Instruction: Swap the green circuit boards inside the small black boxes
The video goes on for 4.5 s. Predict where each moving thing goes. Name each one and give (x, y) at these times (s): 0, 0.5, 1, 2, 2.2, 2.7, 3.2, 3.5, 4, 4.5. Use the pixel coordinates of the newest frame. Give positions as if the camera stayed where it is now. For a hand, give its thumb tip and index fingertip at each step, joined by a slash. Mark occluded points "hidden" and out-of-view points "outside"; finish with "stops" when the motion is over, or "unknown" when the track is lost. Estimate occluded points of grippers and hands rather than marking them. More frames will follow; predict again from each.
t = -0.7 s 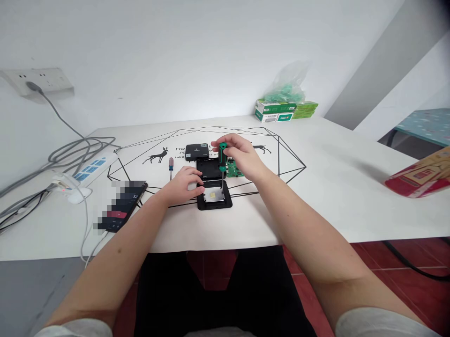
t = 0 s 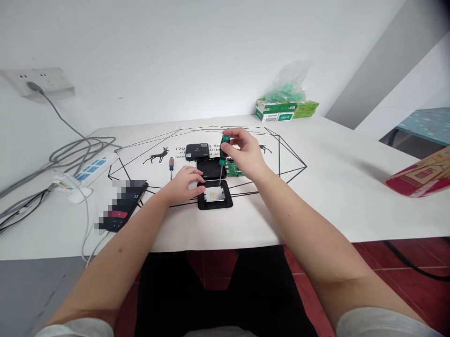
green-handled screwdriver: (223, 157) (222, 162) (222, 160) (246, 151) (259, 162) (265, 168) (266, 168) (266, 168) hidden hidden
silver metal plate with yellow pad: (214, 194) (214, 194) (214, 194) (214, 194) (214, 194) (214, 194) (213, 193) (212, 193) (234, 178) (239, 189)
left hand: (204, 188)/(204, 187) (204, 189)/(204, 189) (204, 189)/(204, 189) (187, 171)/(190, 173) (187, 172)/(192, 172) (196, 178)/(200, 168) (207, 204)/(209, 177) (206, 206)/(207, 176) (207, 199)/(207, 175) (203, 187)/(203, 179)
right hand: (220, 146)/(222, 137) (217, 153)/(217, 145) (218, 150)/(219, 142) (243, 141)/(243, 136) (254, 155)/(253, 151) (262, 163)/(260, 160) (216, 203)/(212, 192) (213, 205)/(209, 192) (236, 188)/(233, 181) (239, 189)/(236, 181)

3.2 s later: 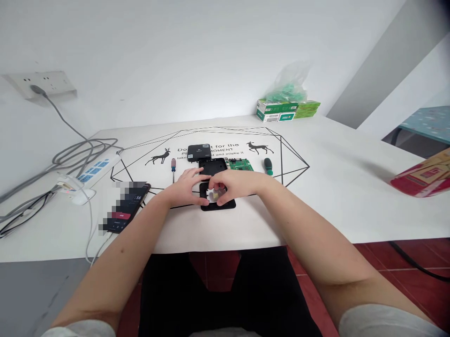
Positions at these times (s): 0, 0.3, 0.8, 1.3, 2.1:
silver metal plate with yellow pad: (215, 194) (215, 194) (236, 179) (241, 189) (241, 189)
left hand: (209, 205)/(211, 178) (208, 206)/(209, 176) (209, 199)/(209, 176) (205, 188)/(205, 180) (204, 183)/(205, 177)
right hand: (218, 204)/(214, 193) (215, 206)/(212, 193) (238, 188)/(236, 181) (241, 190)/(239, 182) (241, 158)/(239, 157)

